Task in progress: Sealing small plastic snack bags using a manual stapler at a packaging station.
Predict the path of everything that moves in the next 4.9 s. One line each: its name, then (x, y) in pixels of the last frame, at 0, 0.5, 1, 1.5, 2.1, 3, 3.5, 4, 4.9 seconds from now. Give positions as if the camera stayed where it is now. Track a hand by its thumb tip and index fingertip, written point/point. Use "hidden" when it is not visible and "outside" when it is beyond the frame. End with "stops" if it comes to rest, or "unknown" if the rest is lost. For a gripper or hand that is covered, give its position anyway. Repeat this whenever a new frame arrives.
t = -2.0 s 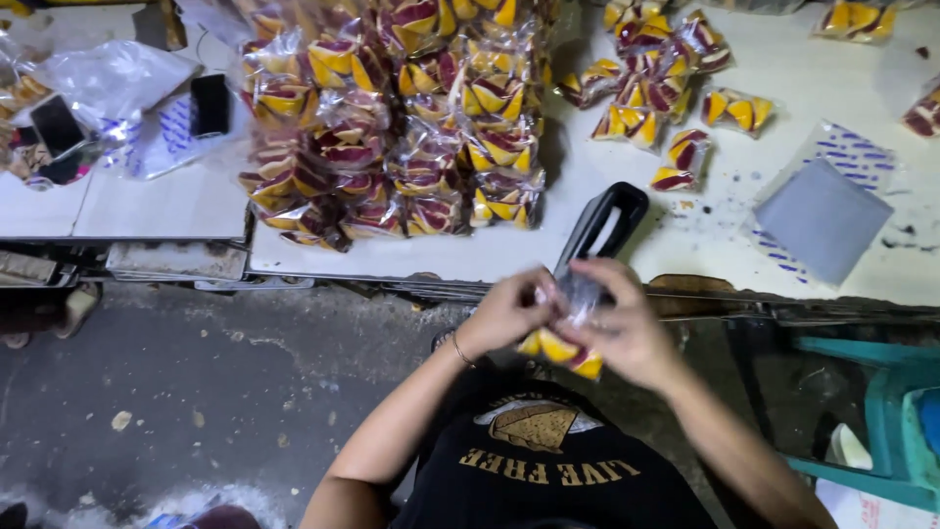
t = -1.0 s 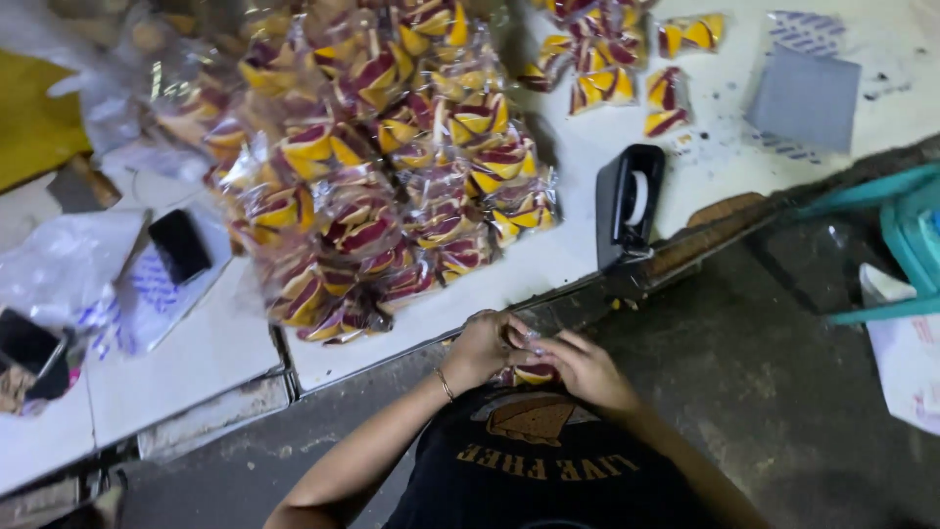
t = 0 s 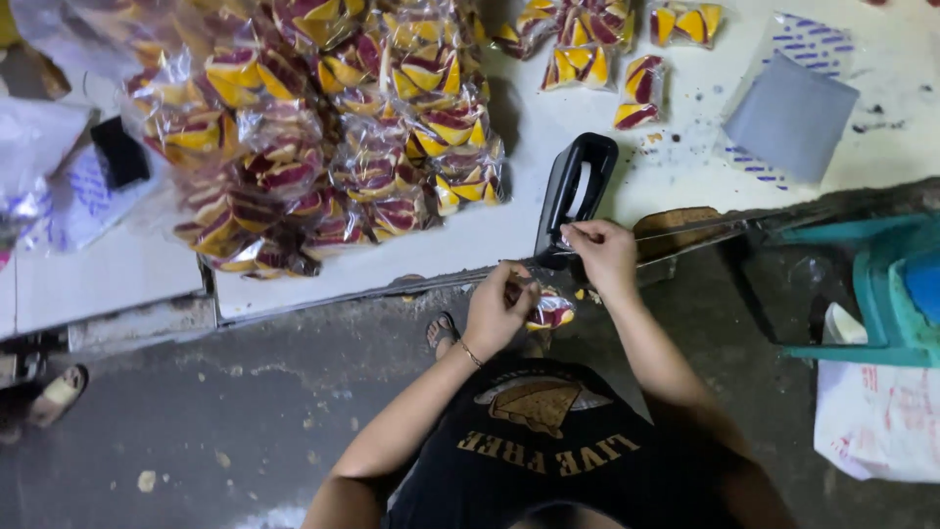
clear bag of purple-yellow snacks: (548, 309) (569, 304) (620, 205) hidden hidden outside stops
clear bag of purple-yellow snacks: (467, 182) (467, 182) (467, 182) (473, 184) (476, 316) (553, 344) (564, 312) (557, 303) (658, 124)
left hand: (534, 289)/(528, 277) (559, 286)/(553, 276) (519, 206)/(499, 177) (488, 203)/(493, 216) (471, 313)/(472, 296) (555, 326)/(544, 328) (542, 304)/(533, 292) (542, 288)/(533, 275) (403, 129)/(409, 136)
right hand: (560, 230)/(567, 225) (573, 294)/(579, 282) (613, 227)/(616, 191) (495, 214)/(505, 197) (472, 305)/(474, 303) (563, 326)/(568, 331) (560, 229)/(567, 227) (558, 311)/(557, 304) (507, 135)/(501, 130)

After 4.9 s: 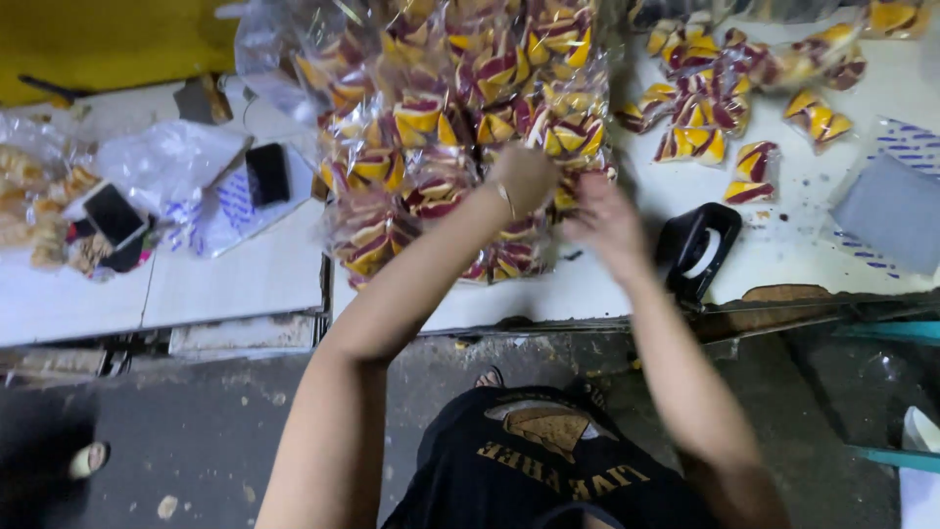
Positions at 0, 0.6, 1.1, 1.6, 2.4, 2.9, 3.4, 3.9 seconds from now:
clear bag of purple-yellow snacks: (768, 206) (851, 90) (851, 90) (851, 90) hidden hidden hidden hidden
clear bag of purple-yellow snacks: (555, 184) (589, 344) (639, 384) (655, 413) (631, 369) (607, 332) (780, 143) (780, 143)
clear bag of purple-yellow snacks: (517, 259) (517, 259) (517, 259) (517, 259) (517, 259) (517, 259) (566, 283) (622, 367)
left hand: (527, 185)/(530, 192) (607, 298)/(595, 304) (661, 361)/(671, 351) (670, 391)/(663, 395) (628, 340)/(618, 329) (594, 278)/(586, 267) (603, 255)/(591, 211) (636, 356)/(636, 353)
right hand: (650, 199)/(646, 194) (600, 333)/(613, 328) (672, 350)/(675, 343) (674, 388)/(674, 397) (652, 362)/(655, 358) (592, 351)/(602, 319) (568, 277)/(570, 276) (651, 350)/(638, 344)

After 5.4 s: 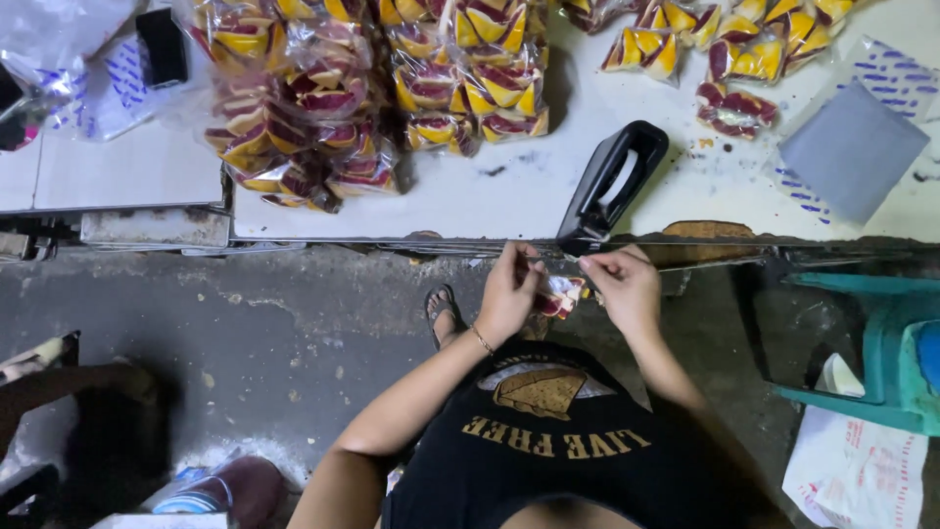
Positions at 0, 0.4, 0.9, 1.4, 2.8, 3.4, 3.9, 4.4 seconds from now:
clear bag of purple-yellow snacks: (557, 295) (537, 288) outside hidden hidden hidden hidden hidden
clear bag of purple-yellow snacks: (329, 85) (329, 85) (338, 78) (421, 237) (577, 308) (548, 285) (588, 151) hidden
left hand: (540, 264)/(536, 255) (525, 271)/(527, 272) (346, 98)/(345, 93) (428, 214)/(431, 206) (559, 287)/(548, 282) (532, 258)/(525, 250) (370, 56)/(356, 21) outside
right hand: (583, 265)/(589, 257) (541, 260)/(550, 246) (448, 127)/(461, 87) (418, 247)/(418, 211) (595, 238)/(611, 227) (545, 270)/(551, 255) (587, 156)/(614, 135) (381, 90)/(413, 24)

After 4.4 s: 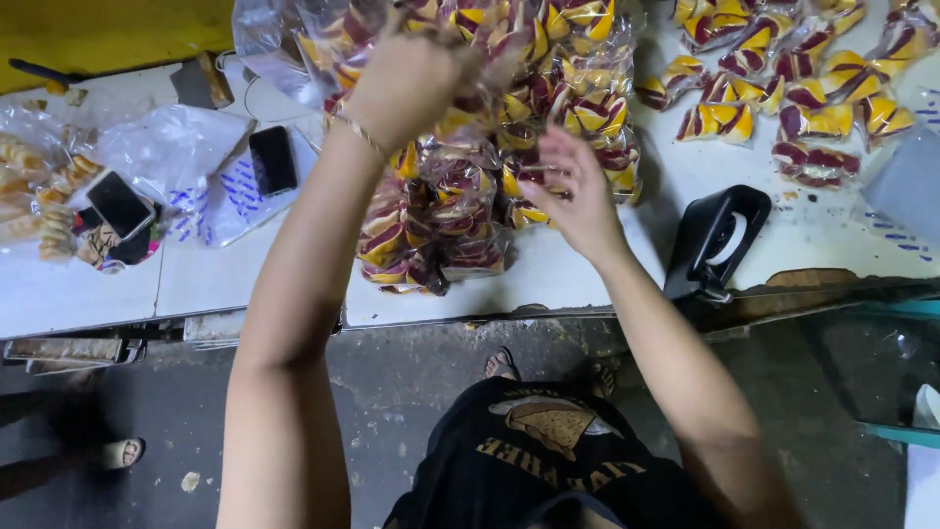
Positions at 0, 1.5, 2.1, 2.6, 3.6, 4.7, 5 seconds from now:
clear bag of purple-yellow snacks: (463, 96) (689, 401) (673, 349) (621, 330) hidden hidden hidden
clear bag of purple-yellow snacks: hidden hidden hidden hidden (550, 194) (698, 396) (692, 393)
left hand: (460, 85)/(460, 88) (702, 389)/(688, 385) (658, 331)/(651, 311) (607, 320)/(606, 323) (530, 164)/(533, 162) (725, 379)/(711, 365) (696, 374)/(681, 377)
right hand: (521, 186)/(548, 127) (702, 385)/(700, 385) (693, 274)/(704, 271) (618, 316)/(636, 295) (532, 204)/(544, 195) (704, 384)/(704, 368) (691, 374)/(690, 373)

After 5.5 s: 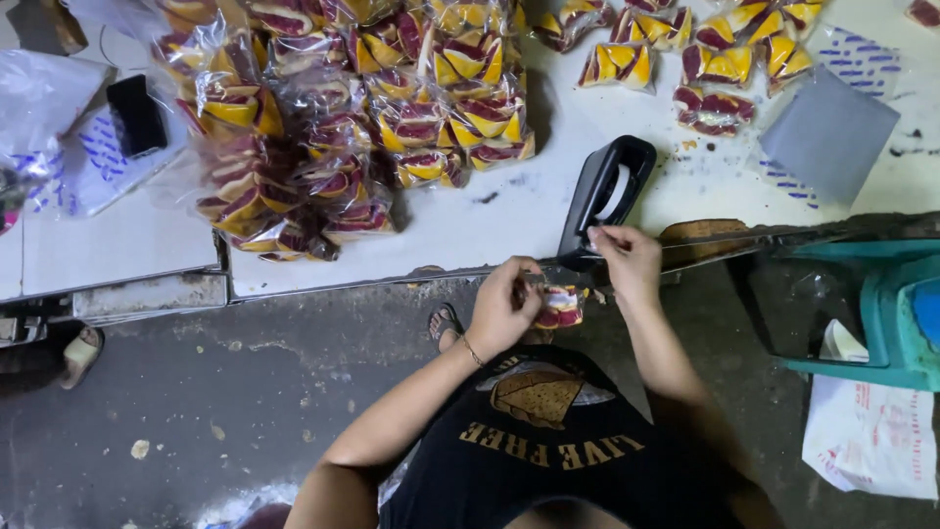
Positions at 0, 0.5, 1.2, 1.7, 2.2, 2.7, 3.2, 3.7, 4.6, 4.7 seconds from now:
clear bag of purple-yellow snacks: (557, 306) (508, 293) outside hidden hidden hidden hidden hidden hidden hidden
clear bag of purple-yellow snacks: hidden hidden outside (521, 205) (594, 307) (567, 335) (531, 334) (507, 292) (676, 123) (766, 3)
left hand: (540, 293)/(540, 273) (498, 270)/(503, 251) outside (519, 153)/(506, 140) (596, 294)/(597, 286) (577, 320)/(576, 302) (526, 318)/(521, 307) (499, 269)/(500, 250) (469, 42)/(409, 6) (451, 30)/outside
right hand: (589, 231)/(597, 226) (512, 278)/(519, 271) (623, 119)/(693, 91) (524, 204)/(531, 186) (615, 277)/(610, 260) (583, 320)/(590, 301) (535, 314)/(535, 326) (587, 248)/(599, 248) (695, 155)/(696, 116) (640, 139)/(703, 98)

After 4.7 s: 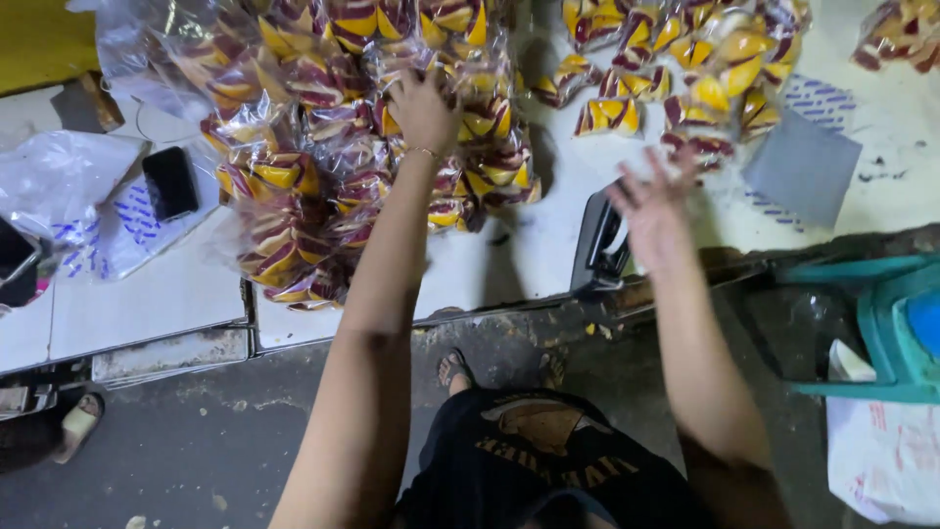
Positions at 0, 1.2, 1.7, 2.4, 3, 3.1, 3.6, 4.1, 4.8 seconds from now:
clear bag of purple-yellow snacks: (416, 96) (576, 366) (511, 364) (553, 330) (633, 308) (629, 301) hidden hidden hidden
clear bag of purple-yellow snacks: hidden hidden hidden hidden hidden hidden hidden (490, 168) (515, 319)
left hand: (462, 96)/(442, 68) (581, 350)/(586, 341) (505, 351)/(502, 343) (543, 307)/(546, 287) (625, 307)/(625, 303) (601, 276)/(608, 253) (453, 145)/(438, 151) (491, 154)/(495, 126) (543, 296)/(529, 296)
right hand: (643, 178)/(694, 140) (590, 345)/(575, 321) (523, 352)/(524, 351) (591, 277)/(601, 276) (627, 297)/(647, 260) (612, 298)/(615, 283) (641, 211)/(650, 193) (602, 282)/(615, 251) (531, 323)/(515, 315)

